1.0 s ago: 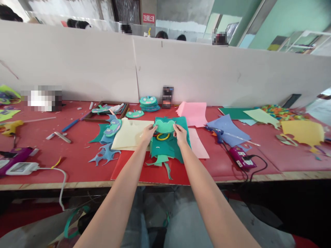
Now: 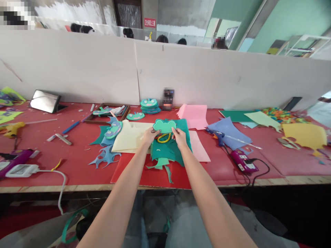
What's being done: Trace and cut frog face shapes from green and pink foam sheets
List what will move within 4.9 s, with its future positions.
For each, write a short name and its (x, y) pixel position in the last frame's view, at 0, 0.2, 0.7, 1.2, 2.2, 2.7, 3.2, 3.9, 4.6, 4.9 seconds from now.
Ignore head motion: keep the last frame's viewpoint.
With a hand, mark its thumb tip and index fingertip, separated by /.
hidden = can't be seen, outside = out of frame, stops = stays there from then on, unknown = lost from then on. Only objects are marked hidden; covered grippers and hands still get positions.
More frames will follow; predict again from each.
left hand: (162, 131)/(160, 129) (162, 131)/(159, 129) (158, 127)/(158, 129) (157, 128)/(156, 127) (156, 128)/(155, 126) (154, 126)/(157, 128) (159, 128)/(158, 130) (159, 129)/(157, 130) (156, 128)/(155, 126) unknown

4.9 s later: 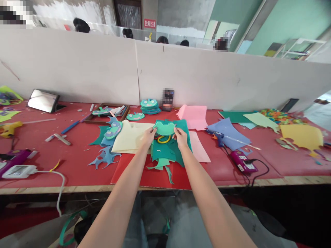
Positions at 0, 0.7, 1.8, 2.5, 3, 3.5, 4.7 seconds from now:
light green frog face foam cutout: (165, 128) (165, 128) (176, 122) (178, 122) (177, 121) (177, 122) (174, 132)
scissors with red and yellow handles: (165, 138) (165, 138) (165, 134) (162, 132) (152, 128) (138, 129) (138, 130)
right hand: (175, 128)/(173, 129) (171, 130)/(172, 133) (180, 127)/(184, 133) (181, 127)/(185, 132) (180, 127)/(184, 132) (180, 127)/(184, 132) (182, 131)/(185, 136)

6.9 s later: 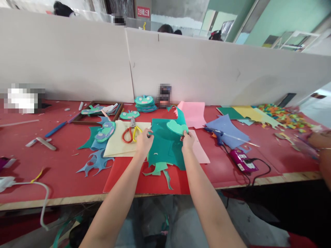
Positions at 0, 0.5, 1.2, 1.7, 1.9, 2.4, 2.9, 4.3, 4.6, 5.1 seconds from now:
light green frog face foam cutout: (177, 127) (177, 128) (171, 130) (166, 140) (166, 140) (166, 141) (167, 140) (167, 140) (165, 135) (173, 132)
small dark green foam scrap: (150, 134) (153, 132) (143, 188) hidden hidden hidden hidden hidden hidden hidden
left hand: (151, 136)/(153, 133) (154, 131)/(155, 132) (159, 131)/(156, 129) (159, 136)/(161, 132) (158, 137)/(160, 133) (160, 140)/(160, 136) (160, 139)/(160, 133) (163, 142)/(162, 140) (162, 137)/(158, 135) (159, 134)/(161, 139)
right hand: (184, 130)/(184, 134) (184, 130)/(184, 134) (179, 130)/(181, 135) (176, 131)/(177, 134) (175, 133)/(175, 135) (174, 134)/(173, 134) (178, 132)/(177, 132) (174, 134)/(173, 133) (164, 137)/(169, 142) (177, 133)/(174, 129)

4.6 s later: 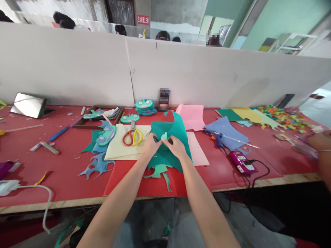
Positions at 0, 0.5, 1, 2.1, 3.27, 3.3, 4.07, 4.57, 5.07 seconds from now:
light green frog face foam cutout: (165, 138) (172, 135) (169, 142) (165, 143) stops
left hand: (162, 140)/(158, 138) (159, 137)/(161, 142) (163, 142)/(161, 144) (169, 148)/(172, 145) (175, 158)/(175, 148) (174, 158)/(174, 148) (178, 159)/(174, 148) (176, 157)/(175, 149) (174, 153)/(174, 146)
right hand: (164, 140)/(169, 145) (176, 135)/(174, 132) (175, 135)/(176, 139) (175, 139)/(176, 138) (176, 138)/(174, 139) (177, 137)/(175, 139) (180, 140)/(179, 141) (201, 134)/(201, 133) (216, 139)/(221, 142)

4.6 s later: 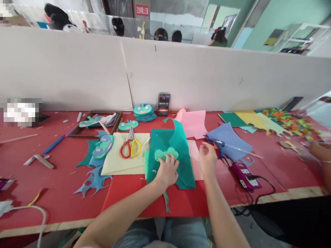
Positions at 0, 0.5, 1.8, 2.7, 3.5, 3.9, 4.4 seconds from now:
blue hot glue gun: (218, 145) (218, 145) (225, 139) (188, 150) (182, 153) (180, 152) (179, 154)
left hand: (176, 171)/(176, 161) (174, 167)/(174, 158) (175, 167)/(174, 159) (170, 166)/(170, 159) (167, 168)/(167, 161) stops
right hand: (203, 147)/(202, 144) (218, 148)/(223, 150) (225, 143)/(227, 146) (182, 156)/(192, 153) (180, 158)/(187, 154) (179, 158)/(186, 153) (177, 159)/(186, 153)

